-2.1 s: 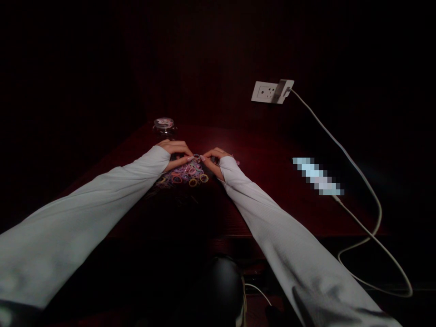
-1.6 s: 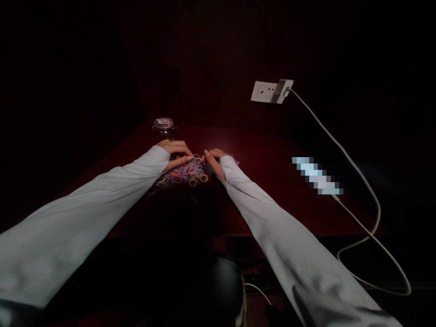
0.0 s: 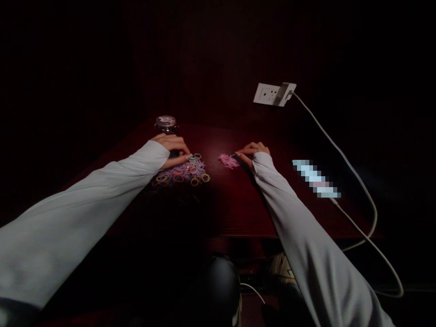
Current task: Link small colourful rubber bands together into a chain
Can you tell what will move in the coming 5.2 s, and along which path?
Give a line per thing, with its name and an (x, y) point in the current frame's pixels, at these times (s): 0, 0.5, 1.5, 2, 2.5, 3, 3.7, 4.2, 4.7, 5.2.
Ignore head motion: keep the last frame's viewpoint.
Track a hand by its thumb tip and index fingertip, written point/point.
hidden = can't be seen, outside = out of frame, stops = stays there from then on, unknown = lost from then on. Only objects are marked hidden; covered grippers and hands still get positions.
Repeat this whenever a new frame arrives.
left hand: (191, 157)/(189, 158) (187, 162)/(188, 151) (190, 173)/(190, 165) (189, 160)/(189, 156) (188, 153)/(187, 150) (189, 157)/(191, 157) (194, 162)/(197, 159) (195, 171)/(196, 163) (195, 166)/(194, 165) (195, 175)/(193, 166)
right hand: (233, 152)/(234, 154) (237, 145)/(237, 152) (212, 157)/(210, 159) (202, 175)/(202, 170) (200, 173)/(202, 174) (202, 177)/(200, 173) (198, 169)/(203, 171) (204, 177)/(200, 175) (202, 168)/(201, 167) (198, 168)/(197, 167)

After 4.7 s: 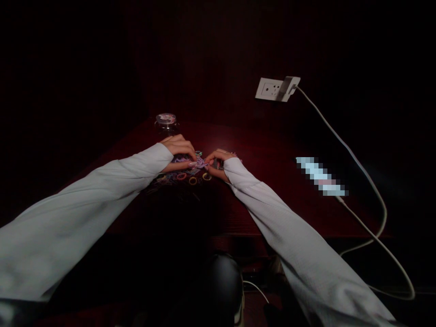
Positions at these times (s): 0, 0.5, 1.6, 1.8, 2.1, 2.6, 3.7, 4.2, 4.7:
left hand: (195, 164)/(195, 162) (196, 173)/(194, 164) (194, 157)/(193, 159) (195, 158)/(193, 160) (194, 158)/(193, 159) (191, 164)/(195, 157) (196, 164)/(196, 164) (195, 167)/(196, 164) (200, 170)/(201, 167)

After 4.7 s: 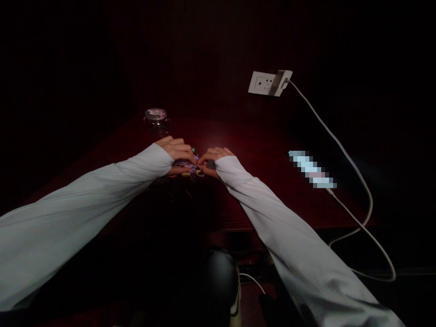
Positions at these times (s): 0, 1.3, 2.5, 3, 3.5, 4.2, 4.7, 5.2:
left hand: (193, 167)/(194, 164) (189, 170)/(191, 155) (190, 158)/(192, 159) (188, 158)/(189, 160) (189, 158)/(188, 160) (188, 158)/(190, 159) (187, 159)/(186, 160) (183, 155)/(180, 157)
right hand: (198, 165)/(196, 165) (193, 161)/(194, 162) (193, 162)/(194, 161) (191, 161)/(194, 159) (190, 161)/(195, 160) (191, 161)/(195, 160) (192, 161)/(196, 160) (200, 158)/(204, 160)

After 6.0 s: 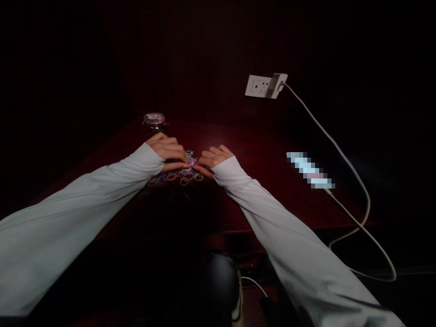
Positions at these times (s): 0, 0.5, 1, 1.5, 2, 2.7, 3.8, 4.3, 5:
small pink rubber band: hidden hidden hidden hidden hidden (191, 163) (193, 153) (189, 148) (195, 157)
left hand: (189, 164)/(187, 164) (190, 167)/(193, 160) (188, 162)/(189, 163) (189, 160)/(187, 159) (190, 163)/(190, 162) (191, 162)/(185, 160) (187, 150)/(177, 156) (176, 142)/(171, 148) (194, 157)/(185, 160)
right hand: (191, 165)/(194, 164) (191, 166)/(195, 165) (190, 167)/(194, 166) (191, 168)/(194, 168) (189, 168)/(194, 168) (190, 167)/(195, 170) (195, 153)/(199, 164) (197, 150)/(203, 161) (192, 156)/(195, 162)

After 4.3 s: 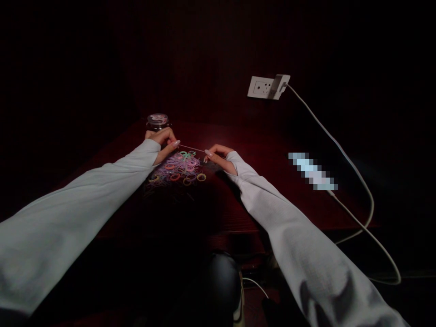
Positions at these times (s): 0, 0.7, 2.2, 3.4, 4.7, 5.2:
small pink rubber band: (192, 148) (197, 156) (228, 153) hidden hidden hidden
left hand: (179, 141)/(174, 147) (197, 156)/(188, 159) (175, 140)/(173, 146) (184, 163)/(188, 156) (182, 161)/(186, 157) (183, 158)/(184, 156)
right hand: (200, 149)/(205, 160) (195, 156)/(197, 162) (229, 151)/(229, 152) (202, 163)/(202, 164) (194, 167)/(194, 167) (196, 163)/(196, 161)

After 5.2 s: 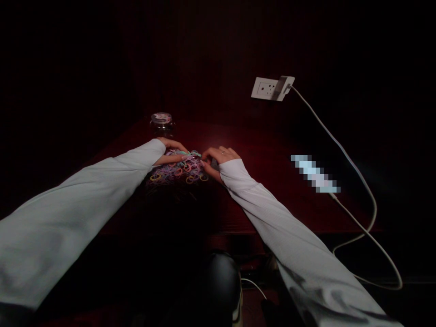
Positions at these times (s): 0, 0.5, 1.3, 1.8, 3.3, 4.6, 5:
left hand: (186, 158)/(187, 156) (189, 159)/(190, 158) (191, 163)/(191, 160) (190, 164)/(192, 161) (193, 157)/(189, 162) stops
right hand: (199, 163)/(199, 161) (194, 165)/(194, 159) (189, 167)/(194, 168) (191, 167)/(195, 170) (197, 161)/(196, 162) stops

